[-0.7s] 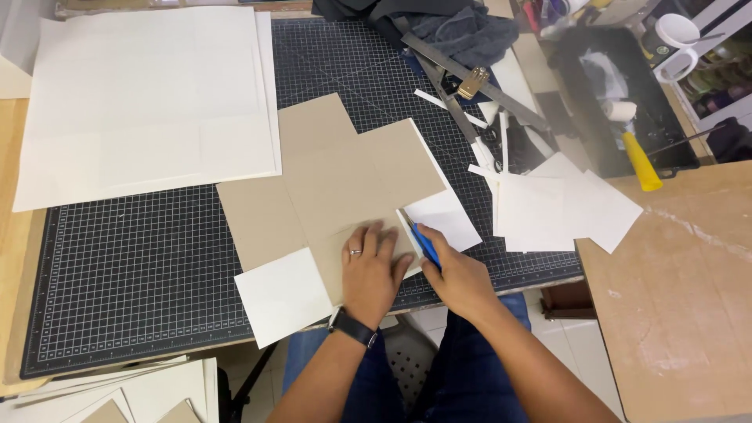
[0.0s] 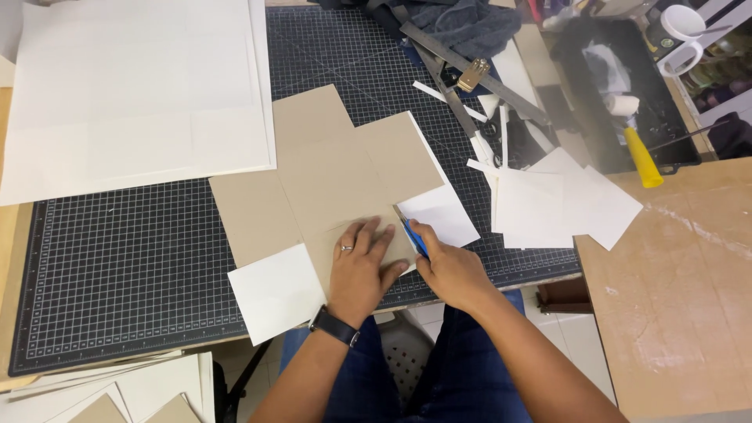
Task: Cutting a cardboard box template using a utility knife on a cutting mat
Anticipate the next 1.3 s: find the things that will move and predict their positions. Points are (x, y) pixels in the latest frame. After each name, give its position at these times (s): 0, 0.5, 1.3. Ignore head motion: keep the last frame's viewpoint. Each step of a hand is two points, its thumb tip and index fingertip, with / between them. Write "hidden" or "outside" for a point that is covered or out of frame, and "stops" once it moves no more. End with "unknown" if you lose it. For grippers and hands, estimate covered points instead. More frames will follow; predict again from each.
blue utility knife: (415, 237) (425, 257) (450, 309)
right hand: (421, 260)/(414, 234) (433, 282)/(425, 256) (456, 333)/(449, 292)

